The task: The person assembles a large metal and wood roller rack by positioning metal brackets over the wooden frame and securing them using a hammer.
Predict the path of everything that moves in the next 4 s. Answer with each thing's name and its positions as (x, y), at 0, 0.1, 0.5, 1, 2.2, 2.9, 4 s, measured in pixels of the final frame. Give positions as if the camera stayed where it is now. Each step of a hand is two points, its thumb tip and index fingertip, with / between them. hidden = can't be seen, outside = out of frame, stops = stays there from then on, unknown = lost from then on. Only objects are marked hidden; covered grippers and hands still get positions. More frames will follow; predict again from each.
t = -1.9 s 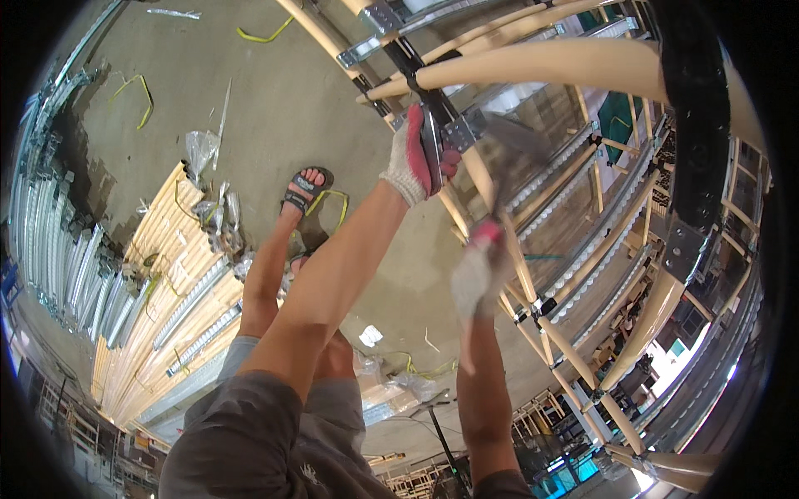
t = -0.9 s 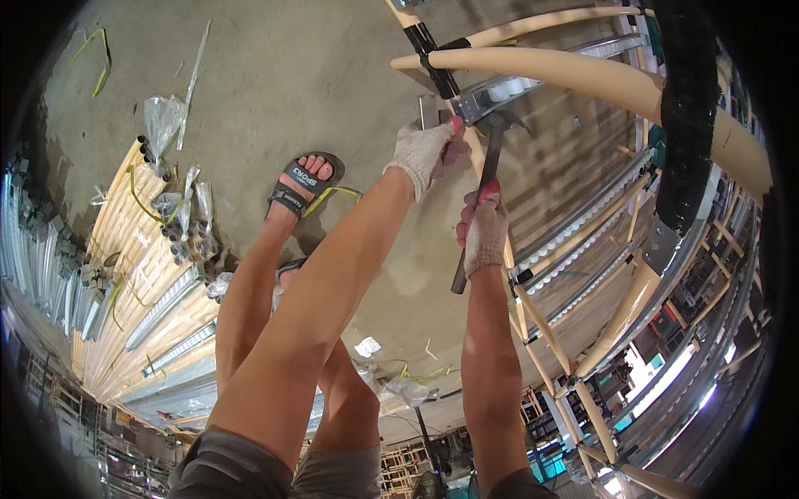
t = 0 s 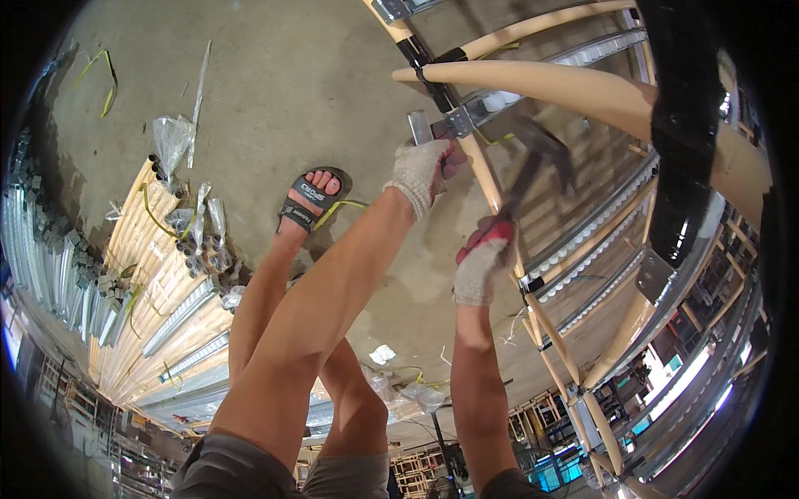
dark claw hammer: (519, 190) (518, 187) (482, 168) (446, 326) hidden hidden hidden
short flat steel bar: (423, 137) (436, 133) (428, 136) (372, 206) hidden hidden hidden
left hand: (453, 141)/(450, 135) (455, 143)/(452, 136) (451, 142)/(449, 135) (389, 197)/(392, 200) unknown
right hand: (506, 221)/(486, 220) (482, 206)/(478, 207) (475, 209)/(476, 201) (450, 340)/(440, 351) unknown

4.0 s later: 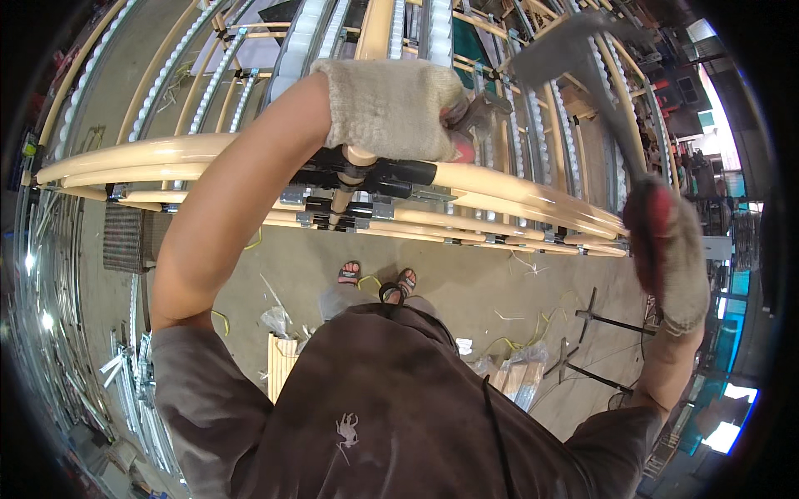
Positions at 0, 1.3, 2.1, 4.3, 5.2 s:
dark claw hammer: (618, 125) (627, 340) (578, 308) hidden (414, 334)
short flat steel bar: (481, 119) (191, 52) (239, 62) (326, 82) (116, 120)
left hand: (461, 160)/(430, 119) (134, 69)/outside (265, 96)/(275, 69) (293, 135)/(302, 105) (108, 142)/(128, 103)
right hand: (671, 201)/(653, 178) (616, 351)/(598, 338) (559, 328)/(543, 311) unknown

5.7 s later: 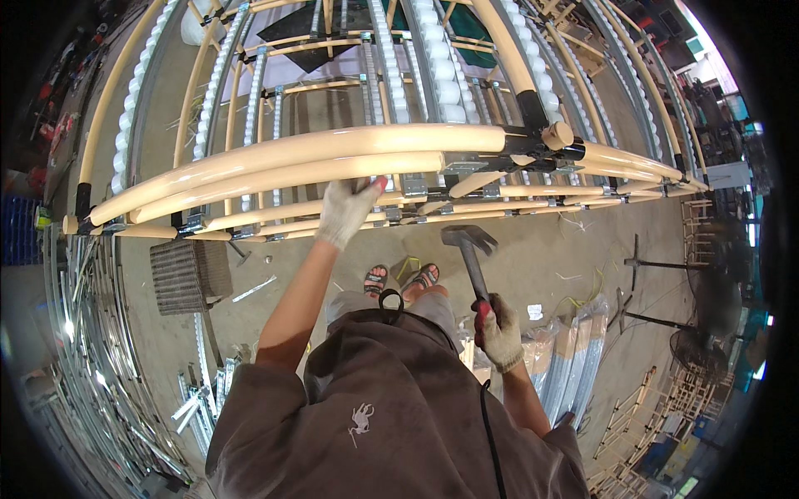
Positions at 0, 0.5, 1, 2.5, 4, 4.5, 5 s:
dark claw hammer: (474, 272) (455, 243) (441, 220) (455, 225) (342, 237) (363, 222) (364, 218)
short flat steel bar: (362, 186) hidden hidden hidden (307, 167) (336, 177) (323, 179)
left hand: (380, 185)/(372, 180) (353, 142)/(367, 143) (360, 148)/(367, 152) (373, 148)/(370, 146) (320, 165)/(322, 173) (348, 173)/(350, 181) (330, 165)/(335, 174)
right hand: (487, 307)/(476, 309) (462, 277)/(459, 278) (446, 243)/(452, 238) (450, 253)/(455, 244) (344, 272)/(354, 259) (356, 244)/(366, 236) (355, 244)/(366, 233)

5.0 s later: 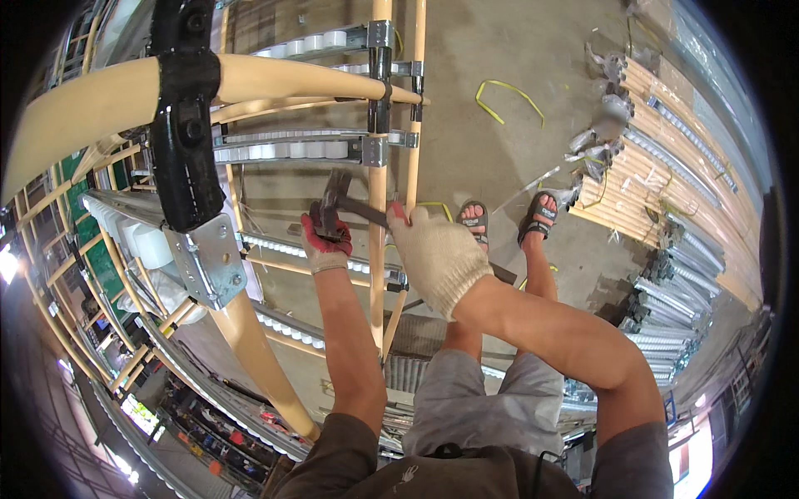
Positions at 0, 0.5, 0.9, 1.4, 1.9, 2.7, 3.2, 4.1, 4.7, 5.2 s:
dark claw hammer: (370, 213) (370, 243) (371, 252) (394, 198) (410, 200) (445, 207) (419, 176) (424, 149) (425, 168) (439, 155)
short flat steel bar: (322, 225) (321, 238) (338, 204) (334, 200) (333, 194) (371, 235) (387, 195) (385, 155) (376, 147) (386, 154)
left hand: (301, 215)/(317, 204) (303, 217)/(318, 206) (326, 179)/(351, 166) (337, 176)/(346, 166) (339, 180)/(349, 168) (373, 220)/(376, 218) (377, 179)/(381, 176) (386, 146)/(393, 146) stops
right hand: (417, 245)/(403, 212) (419, 254)/(408, 224) (436, 266)/(439, 244) (439, 232)/(447, 219) (444, 223)/(447, 212) (470, 225)/(478, 221) (437, 191)/(443, 185) (444, 176)/(450, 171) (452, 174)/(454, 167) (465, 172)/(469, 166)

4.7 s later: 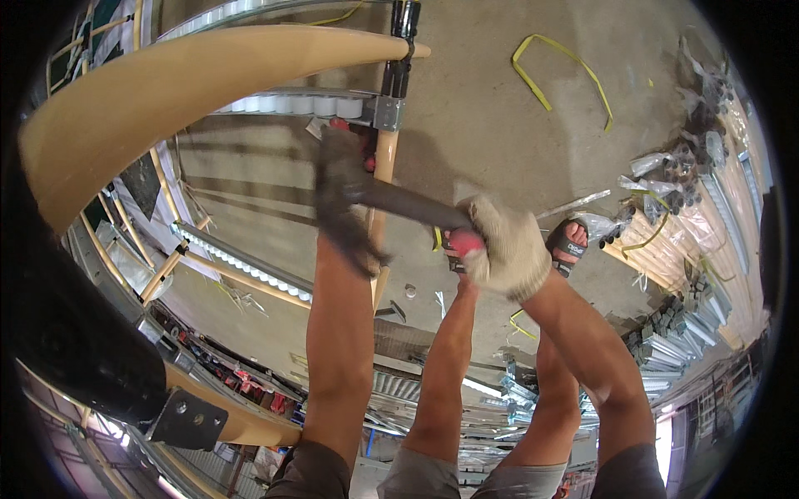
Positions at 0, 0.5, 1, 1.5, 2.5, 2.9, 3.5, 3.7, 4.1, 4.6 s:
dark claw hammer: (406, 203) (439, 161) (611, 304) (587, 440) hidden hidden hidden hidden hidden hidden
short flat steel bar: (325, 135) (345, 143) hidden hidden outside hidden hidden hidden hidden hidden
left hand: (338, 132)/(360, 131) (343, 122)/(363, 122) (407, 264)/(397, 260) (408, 420)/(407, 411) outside unknown
right hand: (457, 227)/(464, 207) (481, 204)/(489, 190) (615, 316)/(615, 315) (662, 344)/(663, 348) unknown

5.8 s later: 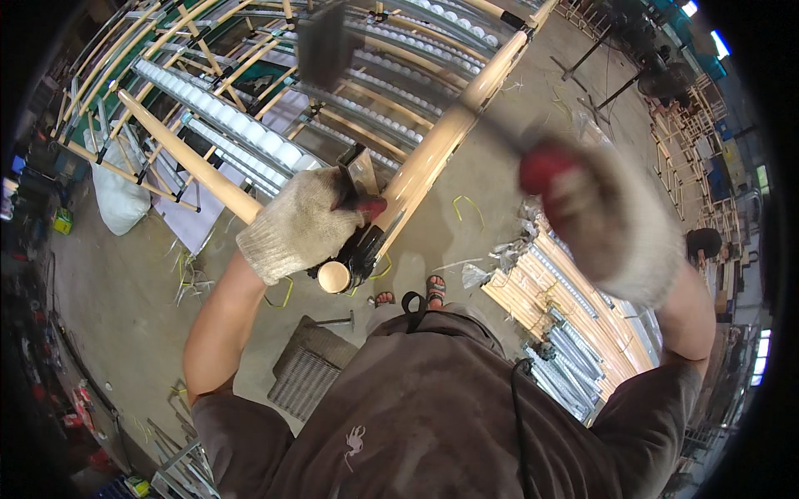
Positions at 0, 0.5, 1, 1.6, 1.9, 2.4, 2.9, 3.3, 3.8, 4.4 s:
dark claw hammer: (462, 112) (547, 217) (445, 251) (409, 250) (413, 248) (409, 246) (406, 248) (396, 255) (440, 271) (412, 244)
short flat steel bar: (361, 177) (199, 308) hidden hidden hidden hidden hidden (304, 324) (371, 347) (390, 260)
left hand: (356, 209)/(365, 193) (193, 291)/(210, 275) (306, 223)/(312, 216) (315, 217)/(322, 209) (317, 222)/(324, 214) (324, 222)/(324, 223) (312, 230)/(313, 231) (311, 307)/(315, 309) (373, 335)/(381, 336) (375, 267)/(379, 250)
right hand: (532, 171)/(521, 167) (570, 254)/(543, 254) (469, 266)/(466, 279) (434, 266)/(435, 263) (435, 264)/(437, 261) (438, 269)/(442, 261) (434, 266)/(439, 258) (431, 267)/(433, 258) (457, 280)/(459, 283) (426, 245)/(431, 253)

